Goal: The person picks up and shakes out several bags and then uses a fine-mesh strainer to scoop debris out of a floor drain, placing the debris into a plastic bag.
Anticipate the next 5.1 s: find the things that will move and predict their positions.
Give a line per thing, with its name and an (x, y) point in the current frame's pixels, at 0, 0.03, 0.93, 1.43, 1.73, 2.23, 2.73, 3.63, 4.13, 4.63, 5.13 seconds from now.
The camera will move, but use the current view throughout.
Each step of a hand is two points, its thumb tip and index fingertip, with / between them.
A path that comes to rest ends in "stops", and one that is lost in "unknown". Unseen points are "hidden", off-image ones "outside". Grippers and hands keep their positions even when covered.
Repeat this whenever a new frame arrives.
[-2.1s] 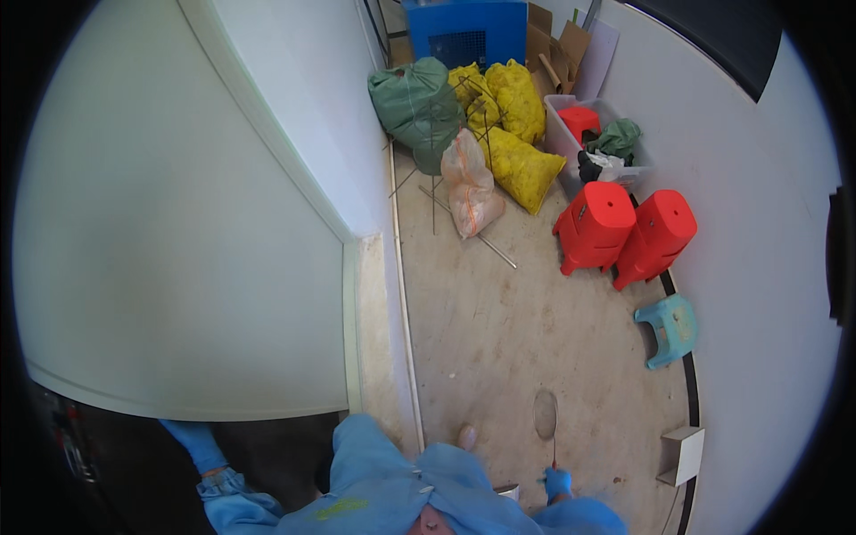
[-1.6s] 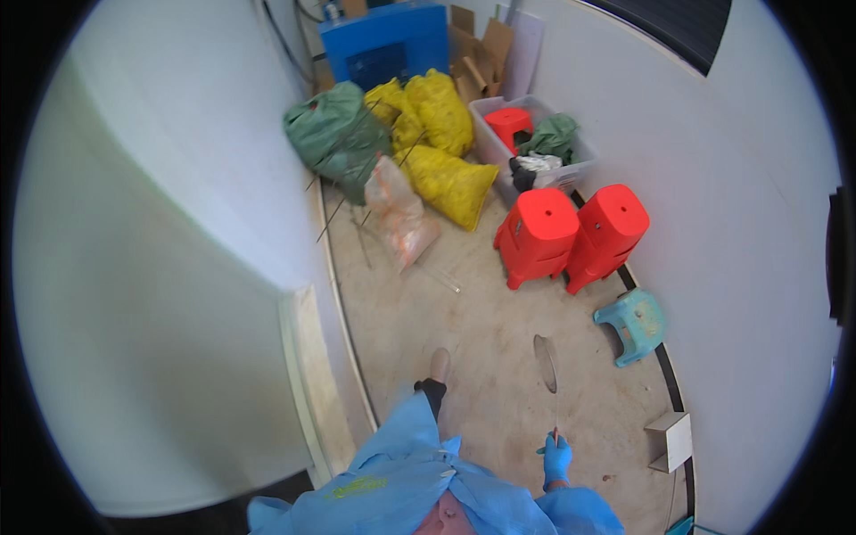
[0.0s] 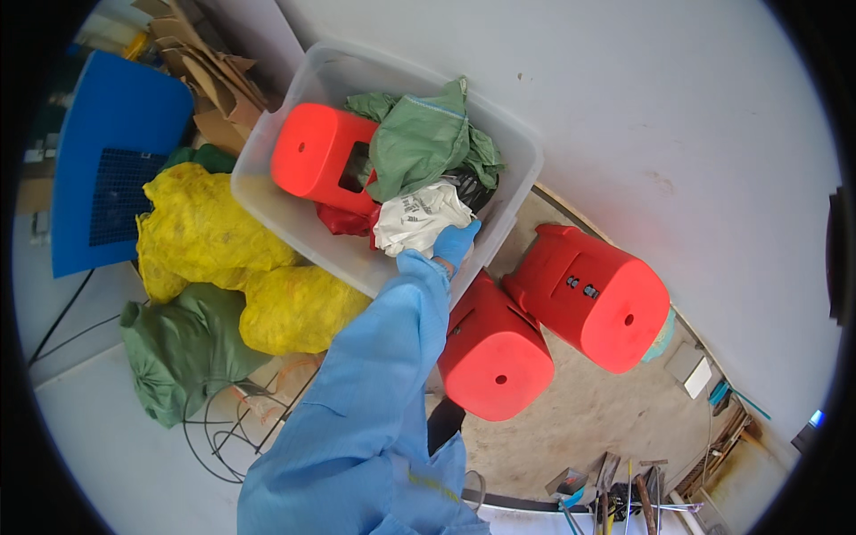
fine-mesh strainer with red handle: (473, 491) (469, 490) (527, 447) (660, 396) (705, 419) (670, 377) (665, 372) (664, 372) (666, 372) (584, 276) (669, 263)
tied bundle of white woven sacks: (420, 218) (418, 216) (385, 272) (465, 428) (548, 453) (581, 387) (575, 384) (570, 385) (567, 382) (445, 261) (466, 248)
left hand: (475, 226)/(465, 238) (476, 224)/(466, 237) (318, 253)/(349, 225) outside/(506, 534) outside outside/(521, 530) (500, 526)/(504, 507) (544, 408)/(523, 356) (522, 412)/(521, 391) (407, 329)/(399, 306) (439, 308)/(430, 290)
right hand: (508, 503)/(504, 502) (505, 504)/(500, 502) (485, 511)/(482, 508) (554, 476)/(545, 462) (590, 485)/(592, 462) (580, 450)/(588, 430) (575, 445)/(585, 429) (575, 442)/(578, 425) (573, 447)/(575, 427) (543, 407)/(548, 384) (589, 416)/(598, 390)

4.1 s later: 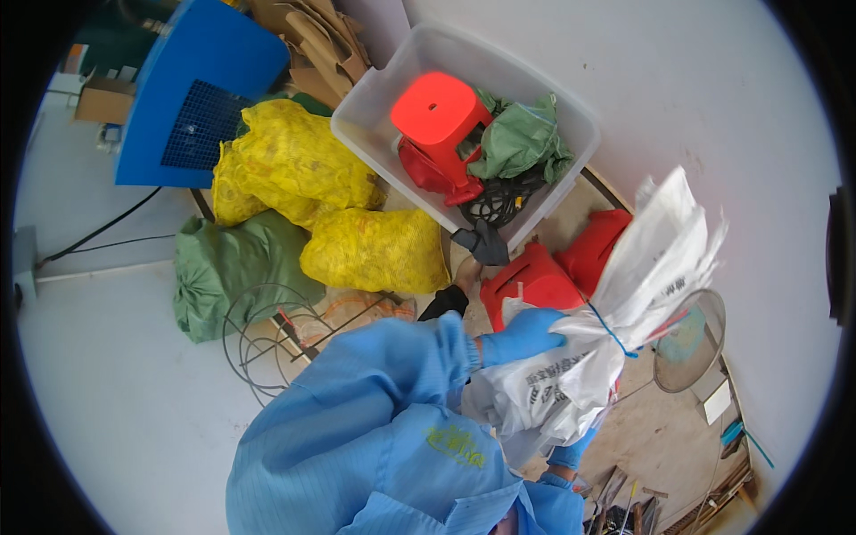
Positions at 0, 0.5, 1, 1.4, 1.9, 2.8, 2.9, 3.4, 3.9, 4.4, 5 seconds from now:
fine-mesh strainer with red handle: (687, 342) (626, 228) (689, 219) (661, 173) (699, 261) (743, 120) (746, 130) (781, 288) (724, 334) (648, 187) (650, 246)
tied bundle of white woven sacks: (602, 334) (532, 200) (553, 200) (543, 196) (540, 169) (584, 200) (601, 193) (598, 151) (507, 65) (510, 47) (510, 47)
red mesh bag with green drawstring: (433, 174) (433, 174) (433, 174) (433, 174) (433, 174) (433, 174) (433, 174) (433, 174) (433, 174) (433, 174) (465, 169)
left hand: (563, 341)/(564, 324) (489, 235)/(484, 219) (517, 218)/(511, 209) (507, 224)/(495, 210) (504, 204)/(494, 191) (511, 196)/(522, 189) (535, 187)/(546, 183) (603, 142)/(606, 137) (499, 16)/(499, 17) (428, 96)/(431, 102) (451, 136)/(444, 123)
right hand: (598, 402)/(602, 386) (582, 338)/(588, 322) (621, 343)/(630, 325) (626, 313)/(630, 294) (611, 379)/(624, 359) (676, 231)/(670, 224) (675, 239)/(670, 239) (694, 383)/(695, 370) (630, 397)/(623, 382) (599, 289)/(589, 284) (591, 292)/(586, 301)

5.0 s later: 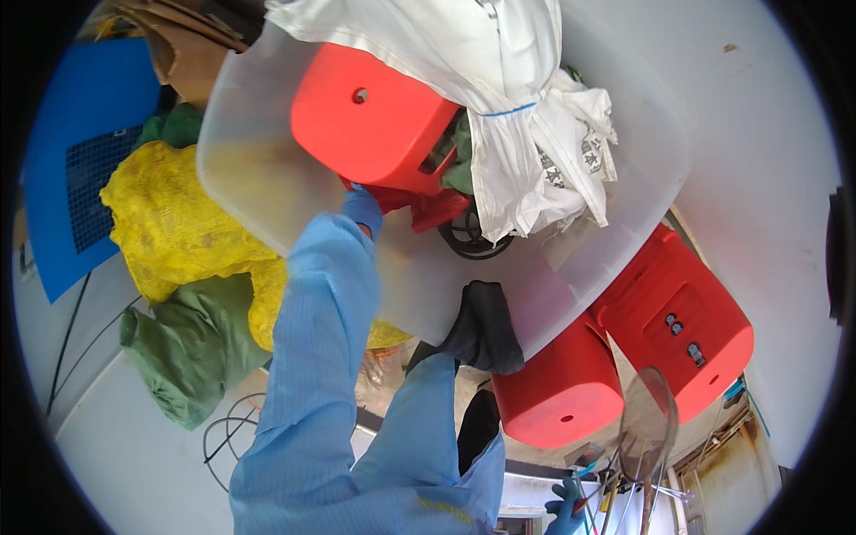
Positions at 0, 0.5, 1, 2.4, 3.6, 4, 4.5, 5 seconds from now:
fine-mesh strainer with red handle: (647, 428) (653, 437) (657, 408) hidden hidden hidden hidden hidden
red mesh bag with green drawstring: (415, 205) (396, 216) (369, 197) (425, 262) (706, 428) (668, 466) (647, 474) (680, 451)
red mesh bag with green trim: hidden hidden hidden hidden (159, 143) (363, 69) (516, 130) (516, 130)
left hand: (390, 193)/(376, 172) (350, 209)/(347, 202) (290, 280)/(276, 277) unknown

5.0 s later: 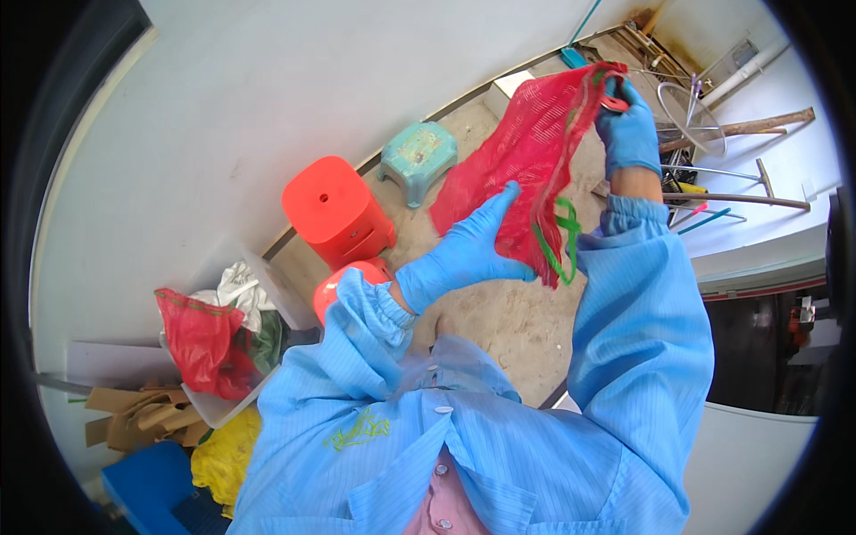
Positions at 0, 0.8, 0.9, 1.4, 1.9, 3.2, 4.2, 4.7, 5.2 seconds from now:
fine-mesh strainer with red handle: (690, 119) (720, 90) (715, 86) (696, 34) (456, 2) (645, 95) (556, 54) (458, 69) hidden
red mesh bag with green drawstring: (524, 167) (509, 143) (503, 142) (455, 122) (418, 157) (525, 136) (405, 243) (410, 213) (455, 243)
left hand: (531, 267)/(519, 198) (436, 109)/(454, 110) (426, 105)/(443, 106) (376, 94)/(391, 91) (402, 67)/(415, 65) (470, 282)/(453, 220) (360, 149)/(381, 144) (348, 145)/(368, 134) (427, 205)/(460, 197)
right hand: (625, 83)/(622, 75) (625, 62)/(621, 59) (619, 65)/(616, 62) (593, 66)/(580, 62) (438, 146)/(451, 122) (607, 86)/(598, 86) (502, 240)/(494, 210) (461, 254)/(463, 220) (559, 186)/(557, 183)

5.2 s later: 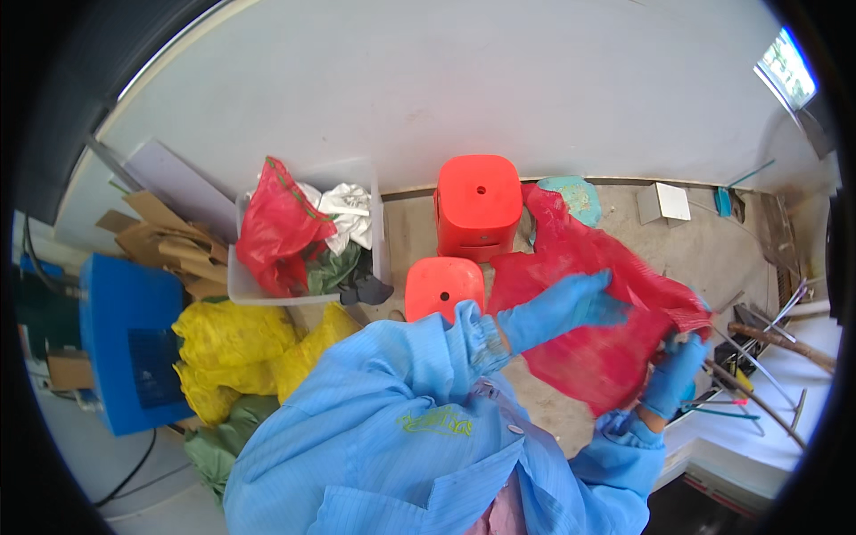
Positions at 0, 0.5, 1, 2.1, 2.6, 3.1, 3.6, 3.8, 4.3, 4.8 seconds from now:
fine-mesh strainer with red handle: hidden hidden hidden (614, 224) (643, 228) (602, 243) (619, 260) (631, 228) (626, 221) (714, 294)
red mesh bag with green drawstring: (595, 308) (633, 380) (615, 457) (572, 314) (549, 336) (539, 356) (547, 361) (543, 344) (580, 333) (627, 372)
left hand: (601, 266)/(621, 276) (547, 261)/(544, 282) (569, 386)/(569, 382) (606, 397)/(607, 392) (575, 408)/(585, 407) (538, 298)/(547, 319) (549, 320)/(547, 327) (566, 330)/(559, 336) (606, 342)/(594, 350) (642, 365)/(631, 367)

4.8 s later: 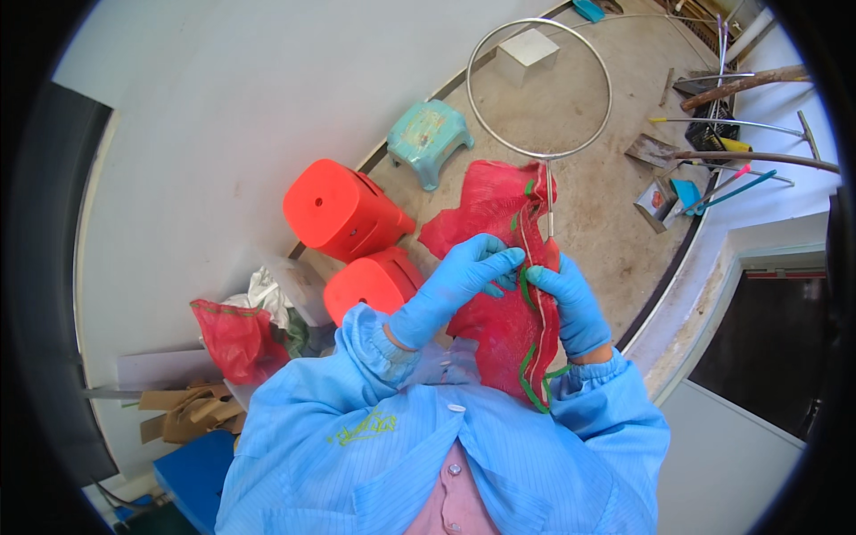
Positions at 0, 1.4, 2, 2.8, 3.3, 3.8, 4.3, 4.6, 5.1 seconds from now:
fine-mesh strainer with red handle: (540, 91) (729, 107) (732, 76) (751, 101) (725, 71) (699, 7) outside outside (766, 70)
red mesh bag with green drawstring: (502, 274) (576, 149) (638, 83) (650, 80) (604, 29) (643, 19) (668, 4) (688, 13) (705, 30)
left hand: (514, 253)/(511, 262) (469, 96)/(478, 99) (554, 32)/(553, 36) (554, 3)/(554, 9) outside outside outside (689, 3)/(694, 11) (721, 51)/(732, 60)
right hand: (531, 269)/(521, 249) (682, 185)/(674, 178) (707, 132)/(699, 135) (708, 150)/(710, 154) (696, 101)/(688, 100) (677, 28)/(666, 24) (683, 4)/(682, 3) (686, 10)/(690, 12) (728, 30)/(730, 36)

